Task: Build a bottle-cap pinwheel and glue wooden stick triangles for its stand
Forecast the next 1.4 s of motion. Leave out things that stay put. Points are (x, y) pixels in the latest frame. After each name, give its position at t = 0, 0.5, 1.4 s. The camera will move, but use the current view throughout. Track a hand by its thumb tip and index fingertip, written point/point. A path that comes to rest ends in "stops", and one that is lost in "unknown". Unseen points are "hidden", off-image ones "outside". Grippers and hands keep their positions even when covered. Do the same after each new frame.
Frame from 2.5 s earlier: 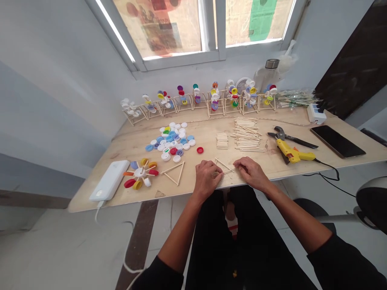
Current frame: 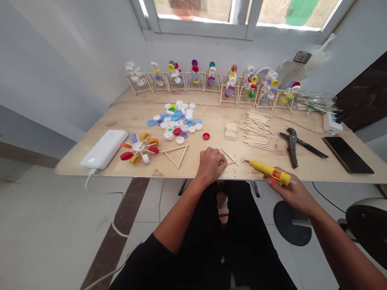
yellow hot glue gun: (270, 172) (262, 172) (260, 172)
right hand: (267, 180)/(265, 179) (257, 180)/(261, 182) (255, 178)/(261, 182)

